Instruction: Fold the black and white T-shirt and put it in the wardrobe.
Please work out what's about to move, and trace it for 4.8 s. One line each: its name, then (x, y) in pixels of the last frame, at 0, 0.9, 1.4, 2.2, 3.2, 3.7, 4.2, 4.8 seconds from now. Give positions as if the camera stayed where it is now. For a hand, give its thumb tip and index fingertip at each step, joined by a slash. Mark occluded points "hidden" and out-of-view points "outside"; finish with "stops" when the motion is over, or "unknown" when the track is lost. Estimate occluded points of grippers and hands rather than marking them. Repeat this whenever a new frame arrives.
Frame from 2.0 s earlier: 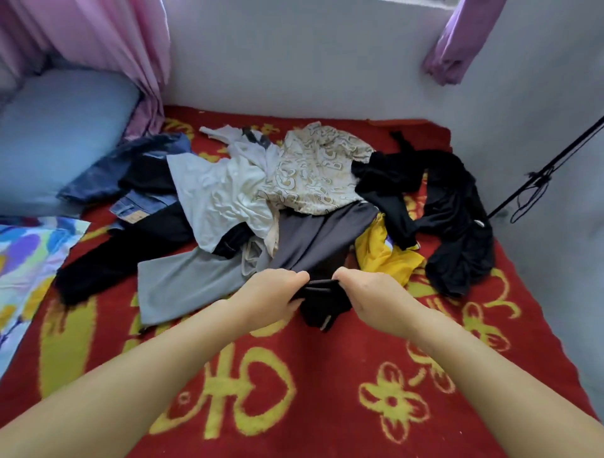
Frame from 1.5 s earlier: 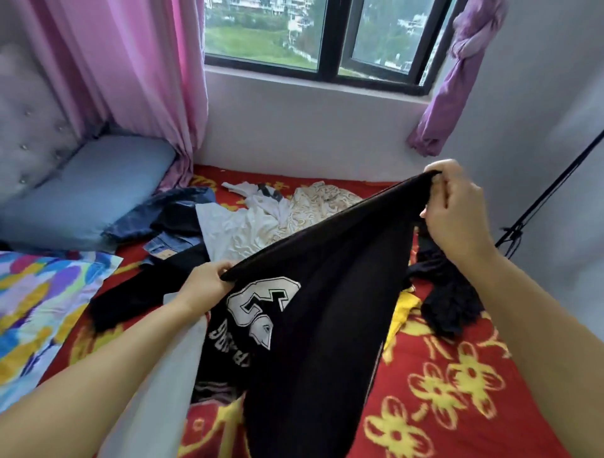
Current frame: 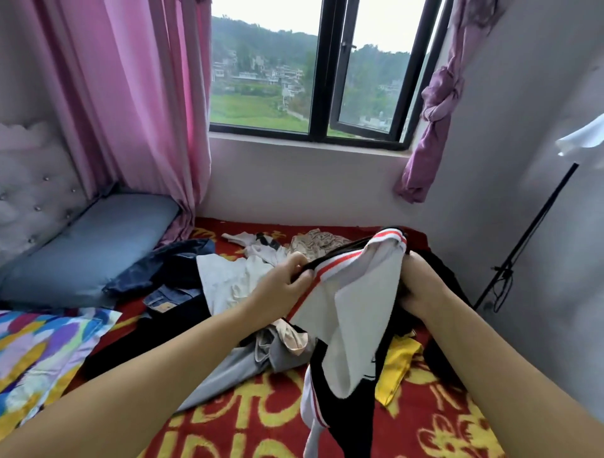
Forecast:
black and white T-shirt: (351, 326) (342, 325) (360, 334) (341, 351) (309, 348) (304, 343) (304, 342) (274, 324)
left hand: (312, 270)/(311, 275) (312, 248)/(314, 252) (349, 287)/(344, 250) (369, 253)/(370, 248) (274, 228)/(282, 242) (307, 215)/(318, 207) (327, 236)/(319, 235) (301, 226)/(299, 227)
right hand: (377, 250)/(372, 252) (390, 239)/(387, 227) (404, 220)/(378, 220) (378, 280)/(356, 232) (379, 221)/(379, 240) (337, 254)/(318, 234) (338, 282)/(320, 277) (356, 299)/(344, 302)

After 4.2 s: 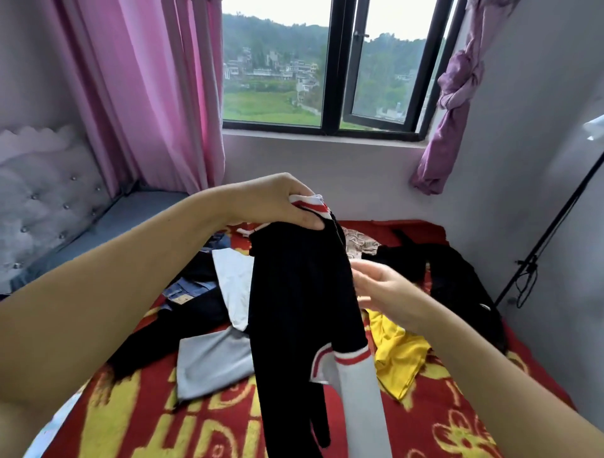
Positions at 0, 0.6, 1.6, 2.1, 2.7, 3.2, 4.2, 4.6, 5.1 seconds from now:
black and white T-shirt: (307, 330) (279, 314) (304, 302) (303, 292) (357, 294) outside (333, 449) (334, 426) (336, 430)
left hand: (328, 226)/(322, 225) (303, 216)/(302, 218) (296, 196)/(296, 194) (278, 183)/(281, 181) (304, 288)/(293, 290) outside (335, 451)/(331, 451) outside outside
right hand: (342, 273)/(324, 268) (364, 291)/(351, 293) (356, 285)/(357, 257) (421, 268)/(424, 279) (462, 279)/(454, 279) outside outside outside/(335, 455) outside

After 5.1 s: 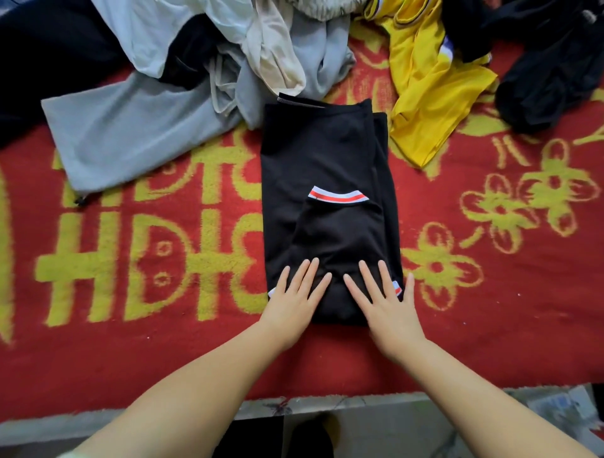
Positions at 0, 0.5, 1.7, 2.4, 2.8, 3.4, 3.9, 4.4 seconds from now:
black and white T-shirt: (330, 212) (331, 286) (324, 244) (323, 226) (326, 217) outside hidden outside
left hand: (296, 303)/(325, 268) (288, 345)/(309, 352) (318, 305)/(306, 270) (290, 277)/(322, 240) (277, 229)/(315, 186) outside unknown
right hand: (372, 316)/(353, 270) (393, 338)/(367, 329) (335, 279)/(332, 247) (355, 267)/(327, 232) (361, 239)/(334, 187) outside unknown

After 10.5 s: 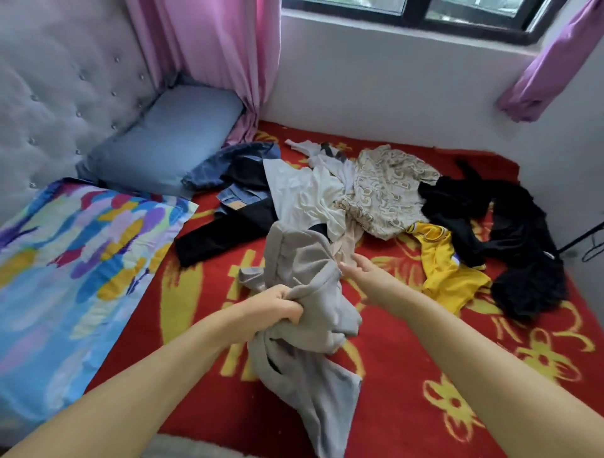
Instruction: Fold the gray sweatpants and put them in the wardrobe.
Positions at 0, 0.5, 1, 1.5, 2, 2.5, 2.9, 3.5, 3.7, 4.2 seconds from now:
gray sweatpants: (307, 316) (228, 292) (303, 246) (345, 354) (345, 347) (332, 339) (351, 342) (386, 372) (381, 367) (350, 363)
left hand: (297, 323)/(298, 325) (203, 219)/(227, 214) (218, 200)/(211, 212) (158, 250)/(163, 253) (279, 261)/(269, 256) (342, 382)/(324, 354) (344, 353)/(339, 355) (351, 379)/(347, 357) (285, 356)/(284, 336) (240, 349)/(236, 347)
right hand: (336, 266)/(342, 259) (311, 233)/(309, 235) (382, 206)/(397, 192) (489, 360)/(502, 360) (490, 296)/(490, 278) (439, 390)/(452, 385) (453, 382)/(455, 384) (457, 390)/(452, 369) (382, 352)/(374, 336) (346, 320)/(348, 319)

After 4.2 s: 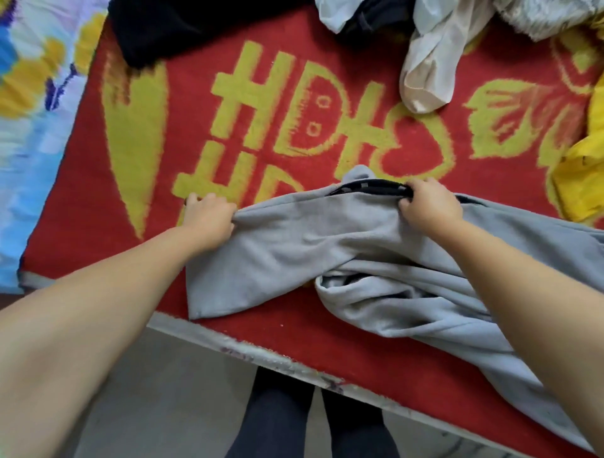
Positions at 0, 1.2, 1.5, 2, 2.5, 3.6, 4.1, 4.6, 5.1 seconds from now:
gray sweatpants: (396, 260) (411, 256) (407, 258) (404, 262) (394, 266) (375, 255) (361, 254) (370, 274) (393, 292)
left hand: (232, 217)/(229, 212) (213, 255)/(205, 237) (258, 283)/(250, 259) (203, 276)/(203, 284) (166, 215)/(172, 206) (205, 177)/(206, 142) (248, 115)/(256, 115) (142, 194)/(181, 172) (451, 310)/(446, 287)
right hand: (406, 195)/(409, 194) (383, 304)/(386, 301) (385, 324)/(372, 294) (392, 314)/(389, 318) (407, 273)/(395, 258) (436, 214)/(432, 203) (464, 172)/(469, 166) (460, 250)/(441, 226) (587, 279)/(563, 234)

